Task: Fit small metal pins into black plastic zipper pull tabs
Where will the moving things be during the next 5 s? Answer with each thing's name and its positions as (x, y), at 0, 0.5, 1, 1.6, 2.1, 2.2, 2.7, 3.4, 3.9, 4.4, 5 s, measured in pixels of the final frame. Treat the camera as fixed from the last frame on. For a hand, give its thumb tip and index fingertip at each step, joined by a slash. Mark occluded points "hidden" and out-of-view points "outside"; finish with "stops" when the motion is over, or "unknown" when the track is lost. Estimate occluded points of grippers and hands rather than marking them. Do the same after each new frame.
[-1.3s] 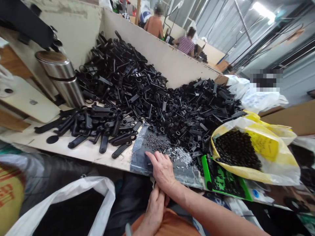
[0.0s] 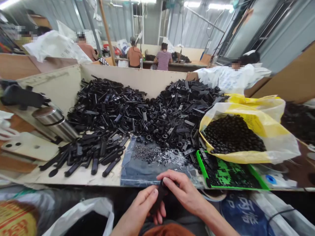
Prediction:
black plastic pull tab: (160, 195) (162, 188) (162, 184) (164, 182) (161, 183) (161, 182) (163, 179) (170, 184) (169, 190) (168, 190) (166, 194)
left hand: (158, 187)/(165, 197) (161, 184)/(165, 191) (158, 183)/(162, 186) (163, 183)/(163, 187) (160, 187)/(154, 179) (161, 185)/(155, 179) (164, 182)/(166, 185) (164, 177)/(178, 186) (170, 183)/(172, 192) (167, 182)/(170, 194) (167, 183)/(168, 189)
right hand: (164, 178)/(157, 182) (165, 174)/(159, 176) (162, 178)/(159, 173) (167, 176)/(160, 172) (166, 175)/(159, 172) (166, 174)/(159, 170) (166, 173)/(161, 168) (171, 169)/(166, 167) (170, 178)/(167, 176) (173, 176)/(166, 178) (171, 179)/(167, 181)

